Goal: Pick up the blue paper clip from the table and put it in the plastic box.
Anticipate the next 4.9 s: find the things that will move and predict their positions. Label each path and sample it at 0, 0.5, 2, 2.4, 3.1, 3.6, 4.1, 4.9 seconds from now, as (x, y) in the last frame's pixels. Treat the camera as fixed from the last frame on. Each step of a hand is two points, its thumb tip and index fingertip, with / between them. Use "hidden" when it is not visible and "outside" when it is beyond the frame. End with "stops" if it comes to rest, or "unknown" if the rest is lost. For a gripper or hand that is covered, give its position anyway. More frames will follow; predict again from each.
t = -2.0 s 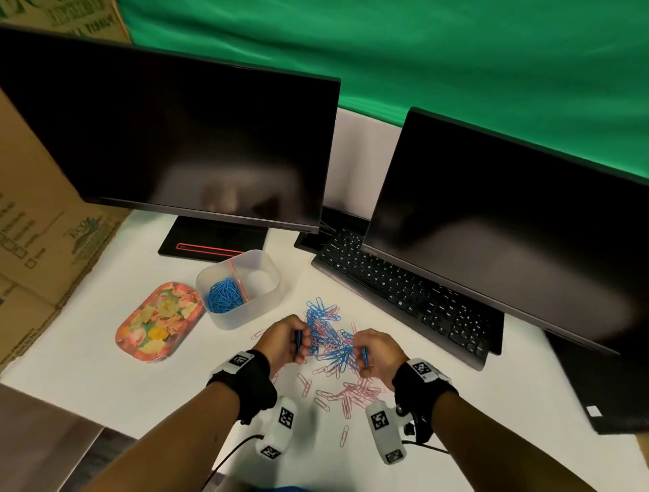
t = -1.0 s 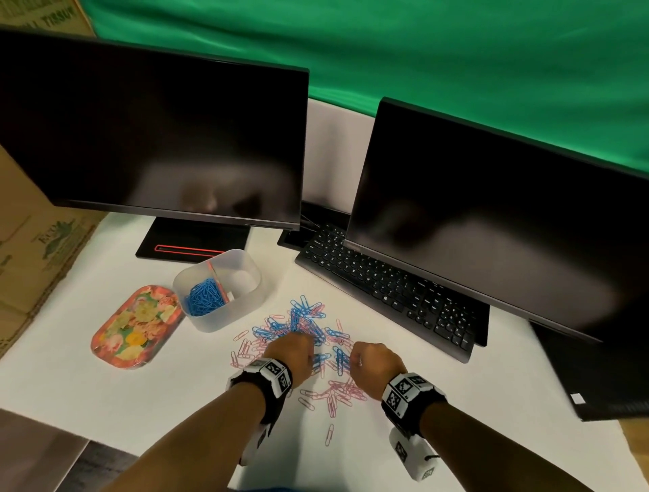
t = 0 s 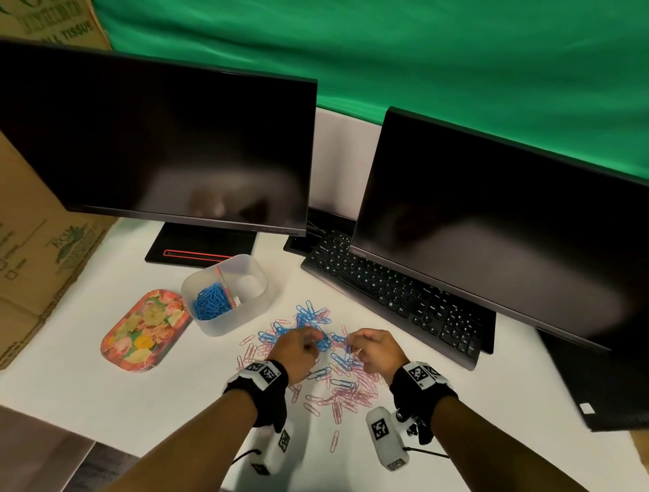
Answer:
bunch of blue paper clips: (321, 344) (252, 334) hidden hidden hidden hidden hidden (283, 346)
bunch of blue paper clips: (350, 348) (298, 324) hidden hidden (331, 354) hidden hidden hidden
left hand: (313, 346)/(324, 340) (249, 301)/(264, 315) (284, 376)/(288, 377) (277, 374)/(284, 373) (273, 361)/(278, 360) (288, 364)/(287, 366) (286, 372)/(292, 375) (271, 352)/(281, 343)
right hand: (352, 342)/(348, 347) (290, 311)/(281, 316) (319, 370)/(309, 363) (329, 372)/(315, 366) (330, 350)/(323, 346) (315, 358)/(313, 357) (322, 364)/(310, 365) (286, 347)/(294, 354)

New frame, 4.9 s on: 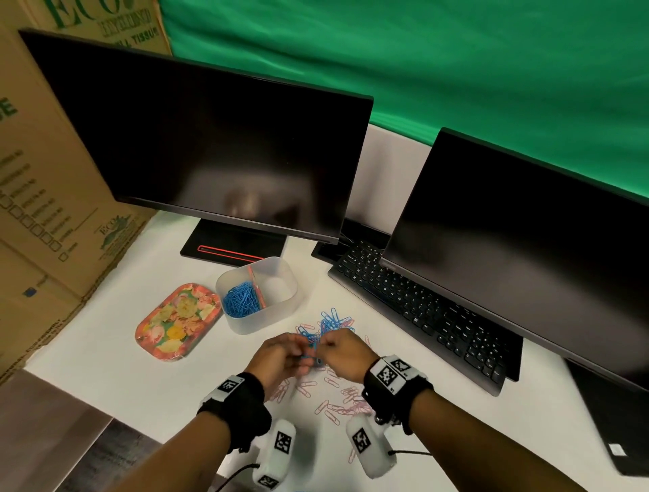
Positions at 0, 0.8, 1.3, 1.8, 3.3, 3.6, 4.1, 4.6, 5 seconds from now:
bunch of blue paper clips: (309, 351) (287, 345) (239, 295) hidden hidden hidden hidden hidden hidden
bunch of blue paper clips: hidden hidden hidden hidden (320, 343) (319, 347) (300, 338) (238, 296) hidden
left hand: (298, 355)/(308, 347) (274, 313)/(297, 320) (230, 259)/(244, 269) (288, 315)/(295, 316) (308, 344)/(319, 340) (319, 339)/(325, 343) (300, 315)/(312, 326) (234, 262)/(242, 273) (283, 307)/(290, 305)
right hand: (314, 352)/(323, 360) (282, 324)/(279, 324) (344, 326)/(336, 326) (337, 364)/(319, 352) (326, 354)/(327, 353) (322, 353)/(325, 351) (308, 327)/(306, 334) (337, 344)/(332, 350) (317, 380)/(311, 376)

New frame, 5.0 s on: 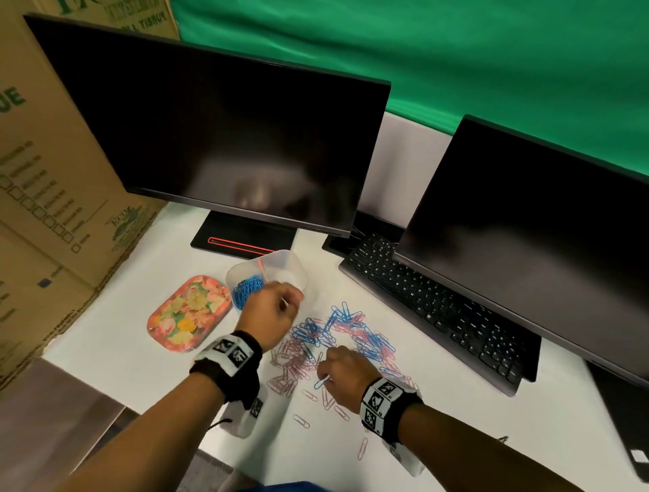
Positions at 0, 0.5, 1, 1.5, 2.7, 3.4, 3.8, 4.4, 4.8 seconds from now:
left hand: (293, 302)/(300, 299) (308, 345)/(312, 347) (304, 338)/(309, 340) (295, 330)/(306, 325) (300, 336)/(304, 332) (291, 323)/(299, 320) (287, 315)/(289, 321) (294, 338)/(296, 339) (290, 328)/(298, 317)
right hand: (327, 375)/(320, 371) (340, 383)/(336, 381) (338, 384)/(330, 376) (340, 344)/(338, 336) (349, 352)/(338, 348) (336, 348)/(336, 354) (337, 328)/(341, 337) (321, 357)/(310, 351) (317, 350)/(321, 351)

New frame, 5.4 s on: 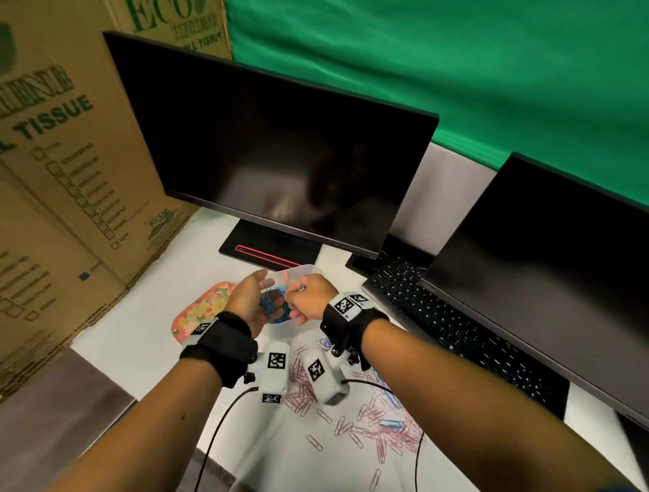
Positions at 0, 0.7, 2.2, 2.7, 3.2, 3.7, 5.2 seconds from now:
left hand: (268, 272)/(278, 281) (322, 328)/(332, 326) (324, 349)/(331, 348) (285, 319)/(293, 319) (268, 304)/(272, 295) (323, 323)/(330, 318) (321, 339)/(336, 331)
right hand: (288, 297)/(285, 298) (370, 343)/(354, 334) (370, 329)/(365, 330) (325, 310)/(324, 310) (292, 300)/(285, 294) (400, 341)/(389, 340) (375, 343)/(370, 334)

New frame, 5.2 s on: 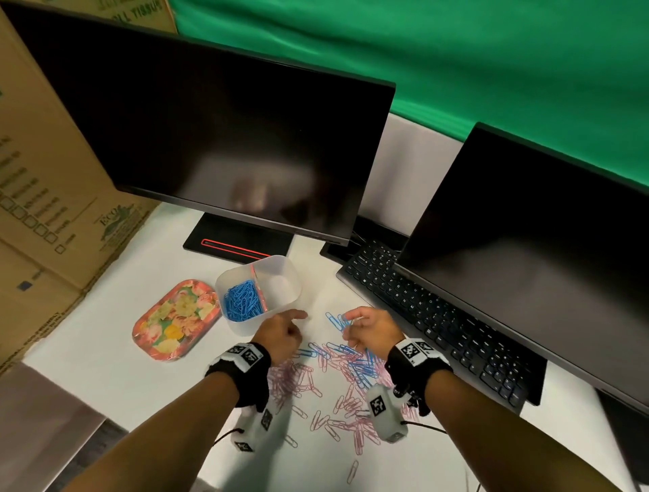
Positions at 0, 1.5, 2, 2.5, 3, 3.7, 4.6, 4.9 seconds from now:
bunch of blue paper clips: hidden hidden (364, 344) (352, 338) hidden hidden hidden hidden
left hand: (293, 333)/(309, 324) (296, 345)/(306, 340) (315, 337)/(315, 343) (301, 334)/(313, 324) (311, 343)/(313, 341) (296, 344)/(304, 341) (226, 283)/(231, 290) (225, 279)/(227, 286)
right hand: (349, 333)/(344, 324) (358, 344)/(346, 339) (349, 334)/(343, 337) (341, 327)/(343, 329) (344, 340)/(342, 338) (347, 353)/(342, 343) (257, 294)/(253, 300) (248, 282)/(241, 281)

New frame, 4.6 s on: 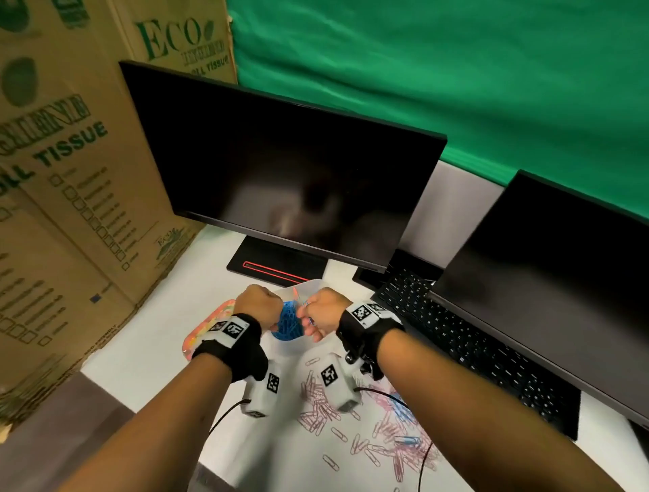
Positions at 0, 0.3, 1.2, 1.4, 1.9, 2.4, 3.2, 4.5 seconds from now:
left hand: (275, 303)/(280, 310) (275, 300)/(276, 306) (352, 366)/(363, 353) (347, 378)/(359, 366) (347, 377)/(351, 381) (343, 374)/(359, 360) (372, 380)/(373, 379) (344, 343)/(345, 345)
right hand: (304, 316)/(301, 320) (295, 304)/(290, 302) (372, 400)/(362, 366) (424, 386)/(418, 361) (414, 396)/(409, 389) (425, 402)/(424, 402) (431, 401)/(436, 399) (388, 382)/(391, 376)

